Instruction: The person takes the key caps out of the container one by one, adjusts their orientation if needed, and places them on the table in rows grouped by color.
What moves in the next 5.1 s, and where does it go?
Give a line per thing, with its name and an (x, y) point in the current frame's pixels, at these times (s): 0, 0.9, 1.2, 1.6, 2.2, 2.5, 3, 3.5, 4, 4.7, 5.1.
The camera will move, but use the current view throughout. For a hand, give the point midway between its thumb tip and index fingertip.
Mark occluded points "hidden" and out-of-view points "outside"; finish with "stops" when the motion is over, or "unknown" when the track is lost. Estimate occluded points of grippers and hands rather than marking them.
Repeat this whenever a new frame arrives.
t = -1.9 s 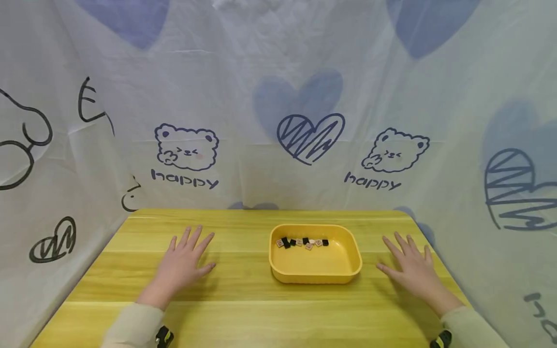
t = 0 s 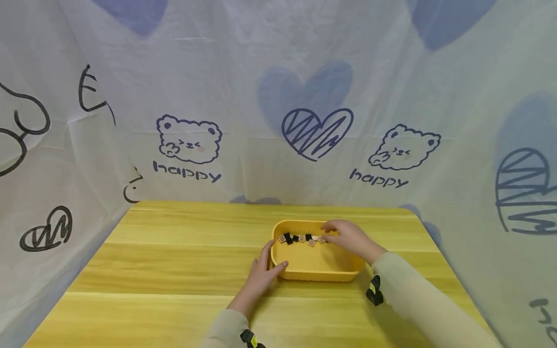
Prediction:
pale pink keycap: (312, 243) (311, 243) (312, 245) (318, 255) (327, 257) (329, 258) (330, 267) (321, 287) (316, 301) stops
right hand: (317, 230) (309, 241) (311, 245) (315, 254) (321, 254) (323, 254) (326, 263) (316, 282) (312, 295) stops

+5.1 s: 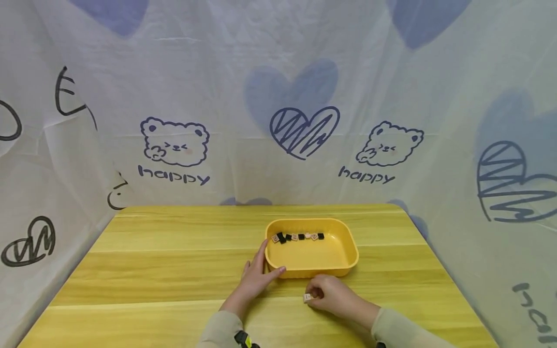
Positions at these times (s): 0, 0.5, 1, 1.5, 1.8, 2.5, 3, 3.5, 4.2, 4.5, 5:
pale pink keycap: (275, 239) (275, 239) (275, 239) (275, 239) (275, 239) (276, 242) (282, 254) (293, 256) (313, 257) (323, 266) (328, 288)
right hand: (303, 293) (308, 284) (300, 249) (282, 241) (277, 241) (276, 242) (280, 251) (290, 253) (307, 255) (318, 264) (323, 285)

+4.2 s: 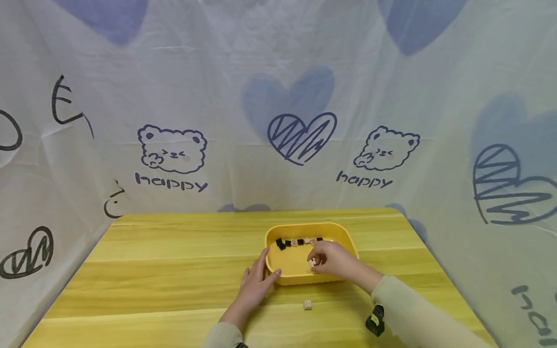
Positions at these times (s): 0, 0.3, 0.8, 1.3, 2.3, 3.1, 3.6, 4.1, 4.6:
pale pink keycap: (312, 262) (323, 271) (328, 293) (320, 304) (314, 303) stops
right hand: (306, 260) (318, 269) (323, 291) (315, 299) (308, 300) (309, 271) (308, 250) (309, 244) (310, 244)

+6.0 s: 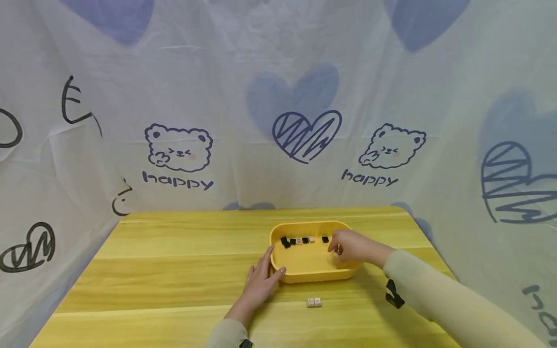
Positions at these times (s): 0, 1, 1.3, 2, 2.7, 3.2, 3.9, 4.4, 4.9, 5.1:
pale pink keycap: (336, 252) (327, 289) (327, 296) (326, 300) stops
right hand: (328, 249) (322, 284) (323, 291) (320, 296) (320, 296) (322, 284) (310, 249) (311, 241) (307, 241) (312, 246)

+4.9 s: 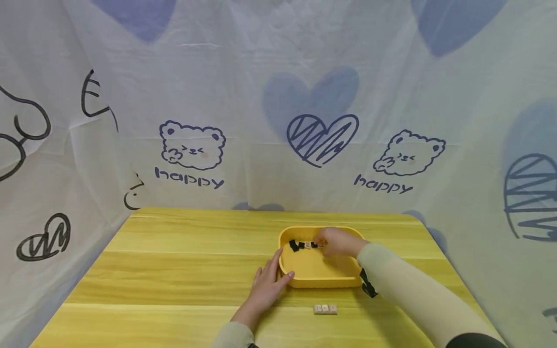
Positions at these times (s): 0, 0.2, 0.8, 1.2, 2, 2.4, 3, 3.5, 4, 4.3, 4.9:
pale pink keycap: (321, 245) (323, 246) (334, 263) (341, 265) (344, 284) (342, 299) (342, 308) stops
right hand: (316, 245) (321, 251) (329, 261) (332, 260) (339, 278) (337, 294) (336, 303) (335, 303) (336, 301) (338, 289) (322, 255)

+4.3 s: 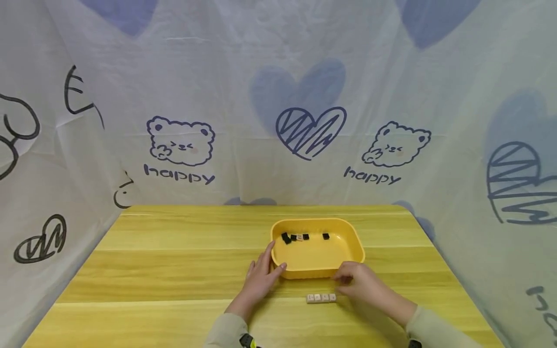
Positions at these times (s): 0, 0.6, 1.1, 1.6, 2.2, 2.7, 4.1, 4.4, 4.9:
pale pink keycap: (299, 237) (299, 237) (299, 237) (299, 238) (311, 254) (326, 259) (347, 290) (344, 295) (341, 297)
right hand: (329, 279) (313, 247) (300, 241) (297, 241) (306, 253) (321, 256) (342, 285) (338, 291) (335, 293)

